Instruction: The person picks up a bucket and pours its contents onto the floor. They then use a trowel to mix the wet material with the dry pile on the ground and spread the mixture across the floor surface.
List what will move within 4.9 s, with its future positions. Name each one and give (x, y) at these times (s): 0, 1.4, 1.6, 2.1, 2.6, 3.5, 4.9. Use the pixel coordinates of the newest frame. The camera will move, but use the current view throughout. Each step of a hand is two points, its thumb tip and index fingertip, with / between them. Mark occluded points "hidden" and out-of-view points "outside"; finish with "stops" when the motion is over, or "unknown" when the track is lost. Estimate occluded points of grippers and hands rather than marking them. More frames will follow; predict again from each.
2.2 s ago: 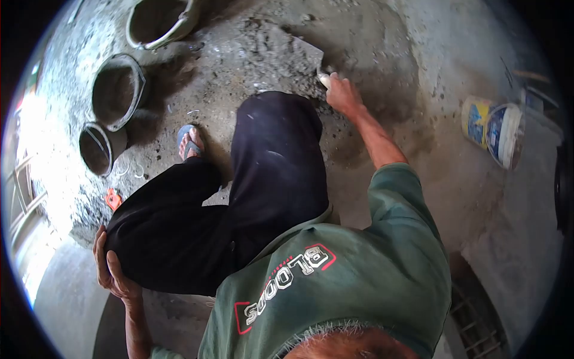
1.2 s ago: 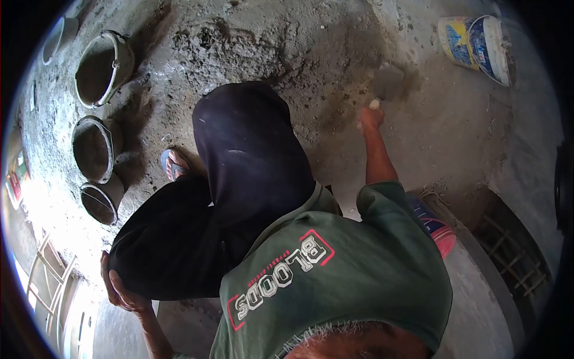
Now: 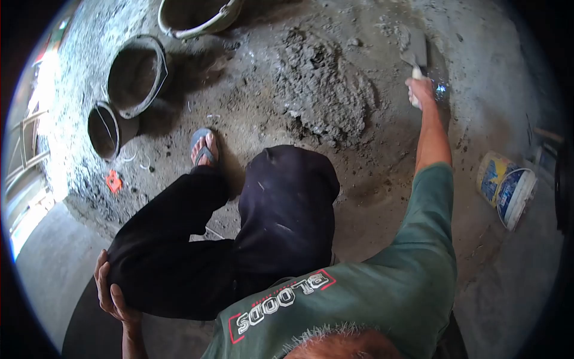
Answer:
metal trowel with pale handle: (415, 56) (342, 120) (322, 92) (131, 68) (296, 11) (448, 102) hidden
left hand: (111, 286)/(106, 261) (107, 276)/(102, 252) (104, 293)/(85, 254) unknown
right hand: (407, 82)/(410, 84) (339, 148)/(347, 149) (334, 131)/(341, 128) (160, 82)/(169, 76) (318, 44)/(326, 33) (431, 118)/(432, 122) unknown

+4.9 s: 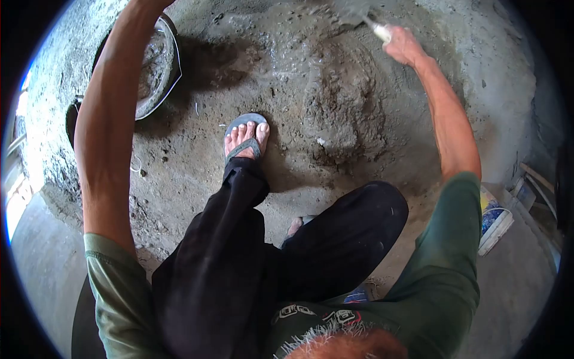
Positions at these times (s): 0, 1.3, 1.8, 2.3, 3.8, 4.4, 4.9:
metal trowel with pale handle: hidden (360, 164) (384, 124) (383, 133) (380, 117) (417, 131) (364, 118)

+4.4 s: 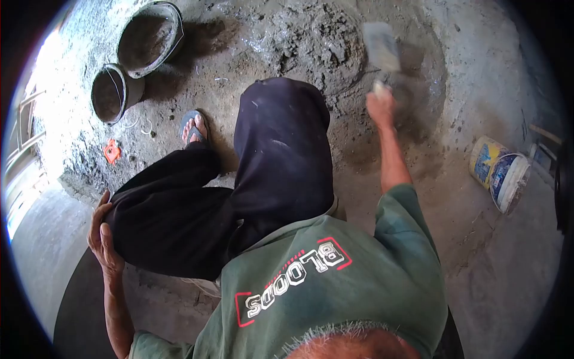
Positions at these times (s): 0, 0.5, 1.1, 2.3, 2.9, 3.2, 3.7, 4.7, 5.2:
metal trowel with pale handle: (383, 56) (329, 51) (170, 16) (330, 60) (325, 86) (302, 54) (127, 47) (381, 54) (392, 94)
left hand: (101, 226)/(108, 205) (102, 236)/(106, 211) (104, 246)/(108, 223) (95, 211)/(109, 192) (97, 212)/(108, 194) (109, 232)/(107, 205) (118, 256)/(114, 233) (32, 232)/(31, 182) unknown
right hand: (370, 93)/(376, 91) (328, 82)/(332, 83) (188, 42)/(194, 35) (341, 79)/(347, 72) (310, 109)/(313, 112) (302, 82)/(305, 87) (146, 65)/(153, 64) (365, 92)/(371, 88) (364, 128)/(368, 133)

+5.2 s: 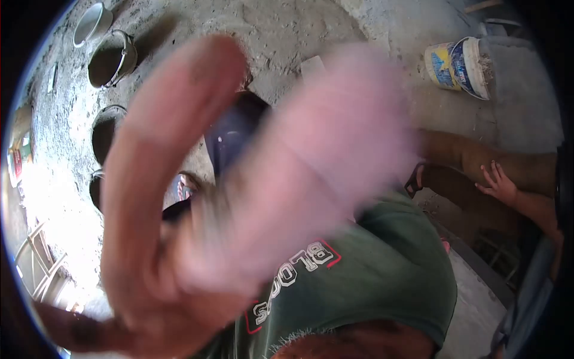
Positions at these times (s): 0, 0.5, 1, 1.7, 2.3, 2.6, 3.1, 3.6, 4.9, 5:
metal trowel with pale handle: (313, 69) (332, 75) (334, 80) (263, 78) (274, 117) (261, 78) (290, 60) (279, 70) stops
right hand: (309, 111)/(316, 112) (313, 95)/(318, 99) (313, 109)/(316, 112) (280, 108)/(285, 103) (280, 151)/(284, 149) (270, 114)/(277, 111) (284, 83)/(290, 87) (270, 107)/(270, 106) (279, 98)/(278, 89) (288, 89)/(288, 81)

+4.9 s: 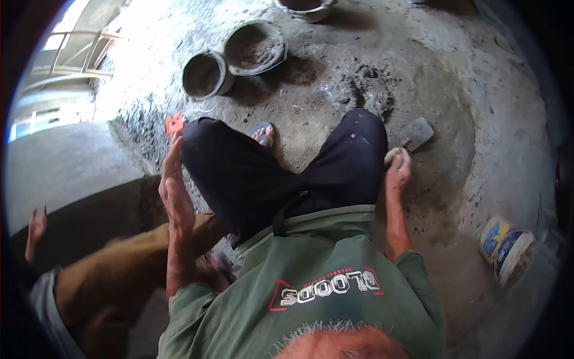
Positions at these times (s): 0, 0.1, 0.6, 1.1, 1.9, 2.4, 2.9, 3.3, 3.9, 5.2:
metal trowel with pale handle: (412, 138) (412, 138) (412, 138) (412, 138) (391, 122) (384, 94) (375, 147) (411, 120) (423, 157) (393, 79)
left hand: (174, 173)/(173, 134) (151, 244)/(150, 152) (357, 257)/(382, 176) (195, 136)/(179, 112) (175, 149)/(180, 138) (173, 155)/(178, 142) (176, 167)/(174, 145) (206, 159)/(199, 126) (213, 154)/(211, 124) (202, 180)/(197, 154)
right hand: (397, 155)/(401, 148) (403, 154)/(406, 149) (386, 42)/(389, 43) (398, 155)/(406, 163) (373, 139)/(381, 140) (385, 123)/(390, 118) (357, 173)/(363, 176) (395, 145)/(402, 146) (395, 172)/(401, 176) (392, 103)/(394, 105)

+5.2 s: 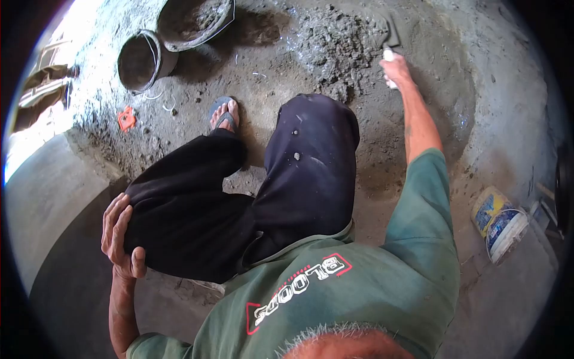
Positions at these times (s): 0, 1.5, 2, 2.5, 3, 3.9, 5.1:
metal trowel with pale handle: (389, 38) (349, 56) (363, 80) (275, 74) (348, 36) hidden (230, 2)
left hand: (142, 247)/(129, 203) (145, 244)/(132, 203) (142, 243)/(130, 199) (142, 244)/(129, 203) (141, 246)/(129, 202) (137, 235)/(123, 197) (133, 251)/(123, 210)
right hand: (382, 63)/(384, 66) (358, 81)/(358, 91) (376, 95)/(386, 96) (299, 93)/(305, 90) (353, 59)/(351, 71) (360, 136)/(365, 141) (254, 17)/(266, 20)

